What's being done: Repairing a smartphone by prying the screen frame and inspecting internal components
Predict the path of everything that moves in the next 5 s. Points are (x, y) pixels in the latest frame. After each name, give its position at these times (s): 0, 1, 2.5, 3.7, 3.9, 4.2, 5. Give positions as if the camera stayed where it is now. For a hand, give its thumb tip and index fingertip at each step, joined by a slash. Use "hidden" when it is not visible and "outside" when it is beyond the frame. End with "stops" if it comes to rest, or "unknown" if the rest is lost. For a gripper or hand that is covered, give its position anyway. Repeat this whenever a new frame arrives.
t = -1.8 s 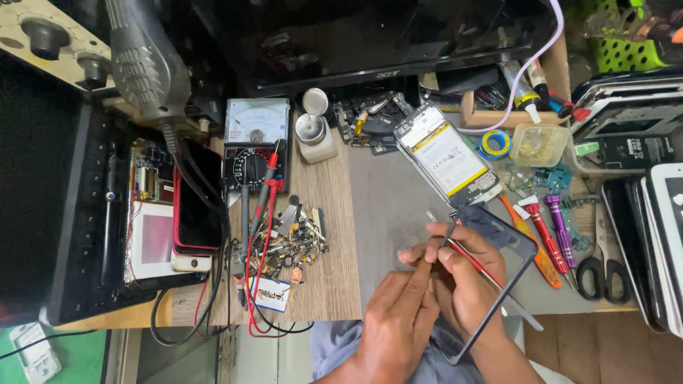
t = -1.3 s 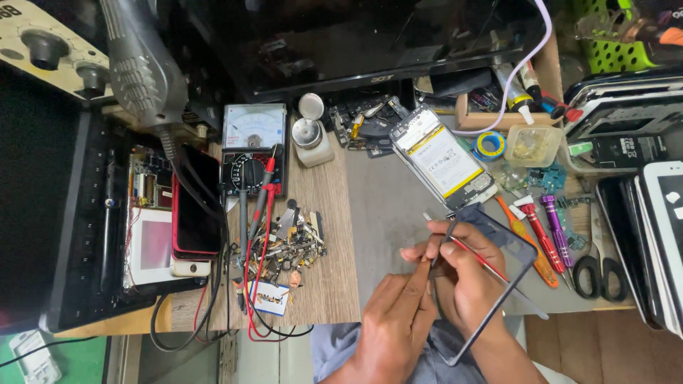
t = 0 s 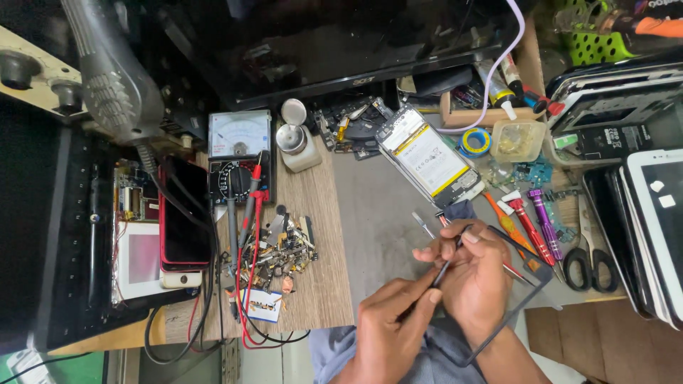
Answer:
black plastic phone frame: (487, 288) (480, 293) (484, 293) (473, 294) (468, 294) (476, 290) (466, 288)
red-handled tweezers: (512, 273) (486, 264) (500, 275) (491, 279) (483, 281) (487, 277) (477, 275)
left hand: (435, 294)/(435, 267) (430, 293)/(439, 282) (431, 294)/(435, 277) (426, 291)/(432, 276) (426, 290)/(435, 283) (427, 292)/(433, 275) (421, 285)/(428, 271)
right hand: (465, 240)/(452, 241) (448, 259)/(433, 232) (452, 256)/(435, 245) (451, 248)/(421, 241) (437, 254)/(414, 241) (441, 257)/(422, 251) (428, 254)/(411, 245)

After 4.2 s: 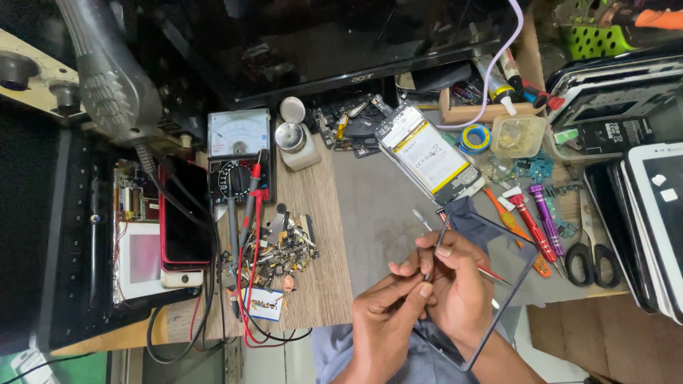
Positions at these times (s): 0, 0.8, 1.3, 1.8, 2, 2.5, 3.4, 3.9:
black plastic phone frame: (476, 286) (466, 283) (410, 277) (396, 286) (424, 308) (439, 312) (405, 315) (385, 309)
red-handled tweezers: (487, 272) (477, 271) (460, 273) (473, 283) (475, 305) (481, 295) (484, 312) (474, 306)
left hand: (427, 288)/(433, 271) (421, 281)/(428, 267) (412, 277)/(422, 289) (411, 279)/(428, 286) (405, 272)/(416, 287) (413, 275)/(428, 284) (402, 296)/(413, 316) (404, 279)/(414, 300)
right hand: (441, 253)/(421, 248) (428, 250)/(410, 242) (419, 258)/(403, 228) (426, 255)/(408, 243) (413, 268)/(401, 259) (430, 259)/(415, 252) (423, 265)/(410, 264) (419, 260)/(413, 283)

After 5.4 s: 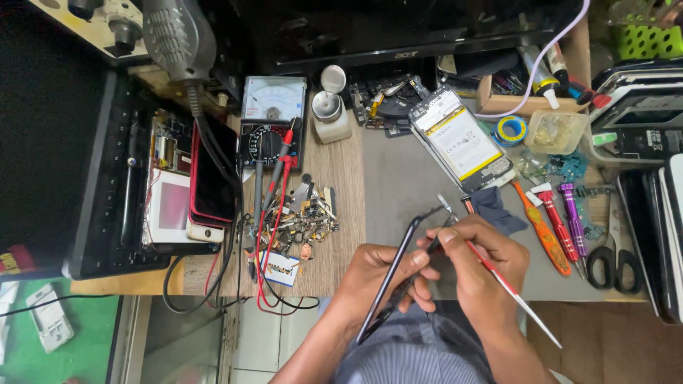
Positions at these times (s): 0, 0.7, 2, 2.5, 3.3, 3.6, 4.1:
black plastic phone frame: (401, 275) (500, 272) (503, 310) (506, 317) (492, 335) (455, 332) (446, 334)
red-handled tweezers: (497, 276) (516, 244) (512, 287) (529, 306) (516, 331) (510, 311) (503, 324)
left hand: (425, 255)/(437, 277) (432, 301)/(449, 258) (420, 284)/(419, 265) (408, 277)/(393, 257) (418, 286)/(416, 260) (419, 270)/(412, 242) (433, 279)/(442, 270)
right hand: (445, 232)/(434, 245) (475, 214)/(465, 226) (474, 269)/(474, 267) (487, 277)/(493, 272) (469, 279)/(486, 274) (450, 260)/(467, 254) (446, 264)/(455, 264)

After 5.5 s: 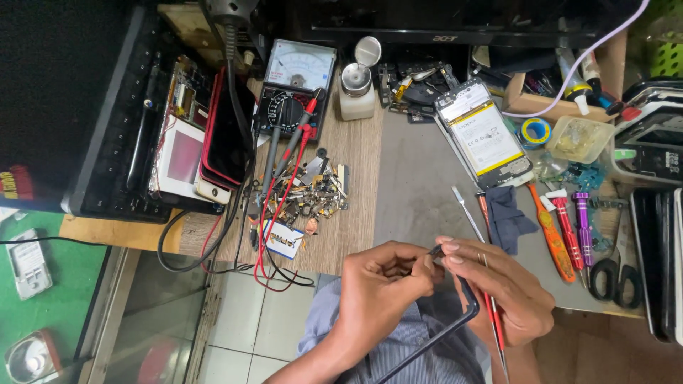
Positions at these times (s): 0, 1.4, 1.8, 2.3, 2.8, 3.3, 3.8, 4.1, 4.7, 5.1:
black plastic phone frame: (418, 320) (427, 317) (419, 317) (423, 318) (400, 317) (409, 313) (419, 317) (456, 312) (436, 312) (439, 301)
red-handled tweezers: (493, 317) (498, 311) (493, 314) (498, 315) (504, 295) (503, 294) (505, 292) (522, 289) (516, 300) (524, 284)
left hand: (430, 262)/(436, 265) (426, 267)/(438, 257) (433, 257)/(439, 260) (436, 257)/(439, 266) (446, 265)/(447, 256) (431, 277)/(443, 266) (433, 274)/(447, 266) (439, 307)/(454, 258) (441, 285)/(442, 279) (446, 286)/(452, 264)
right hand: (442, 265)/(448, 259) (451, 257)/(451, 255) (445, 261)/(448, 253) (452, 261)/(452, 256) (457, 245)/(452, 243) (466, 247)/(457, 244) (469, 245)/(465, 247) (478, 242)/(486, 236) (474, 264)/(483, 258) (479, 256)/(489, 237)

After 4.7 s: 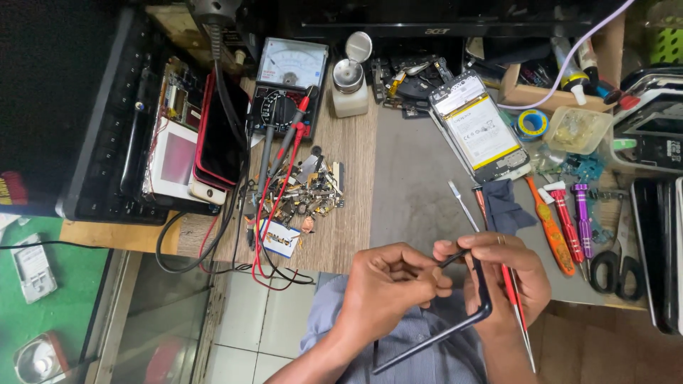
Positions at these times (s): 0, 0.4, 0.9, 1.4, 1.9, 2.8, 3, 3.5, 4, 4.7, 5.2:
black plastic phone frame: (432, 307) (436, 296) (471, 291) (493, 301) (509, 285) (450, 243) (440, 177) (457, 123) (486, 108) (465, 110) (465, 110)
red-handled tweezers: (512, 293) (522, 277) (546, 267) (565, 268) (586, 266) (569, 261) (562, 244) (523, 201) (509, 193) stops
left hand: (438, 281)/(439, 274) (443, 281)/(449, 259) (426, 278)/(437, 262) (421, 295)/(447, 256) (397, 249)/(394, 241) (390, 243)/(379, 237) (386, 193)/(383, 190) (428, 97)/(426, 102) (456, 83)/(454, 63) (459, 210)/(413, 149) (372, 225)/(370, 175)
right hand: (470, 258)/(479, 252) (476, 250)/(486, 230) (499, 235)/(510, 222) (526, 243)/(539, 232) (552, 237)/(570, 226) (513, 219)/(519, 192) (534, 192)/(534, 176) (514, 207)/(539, 231) (513, 203)/(530, 193) (514, 227)/(504, 212) (423, 233)/(435, 179)

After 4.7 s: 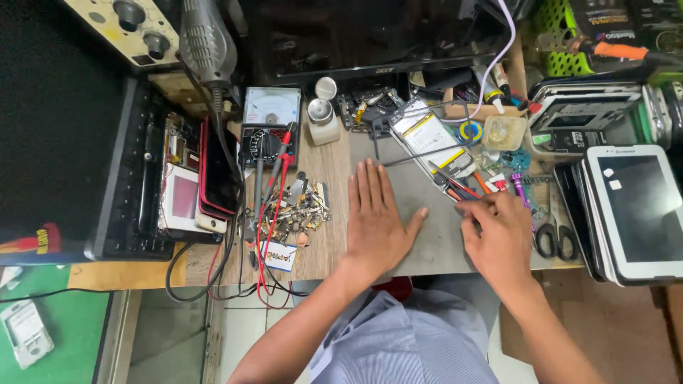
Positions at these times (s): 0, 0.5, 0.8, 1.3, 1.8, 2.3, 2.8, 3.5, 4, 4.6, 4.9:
left hand: (426, 208)/(381, 165) (358, 227)/(350, 188) (349, 225)/(344, 195) (332, 222)/(355, 178) (473, 298)/(444, 208) (296, 307)/(288, 282) (276, 294)/(272, 271) (382, 327)/(401, 269) (377, 315)/(377, 264) (343, 263)/(350, 234) (406, 377)/(424, 329)
right hand: (471, 216)/(461, 205) (399, 230)/(402, 186) (394, 217)/(390, 180) (437, 205)/(418, 171) (507, 188)/(401, 149) (383, 303)/(348, 281) (401, 312)/(369, 294) (407, 247)/(401, 201) (388, 239)/(380, 199) (397, 349)/(369, 333) (395, 279)/(382, 241)

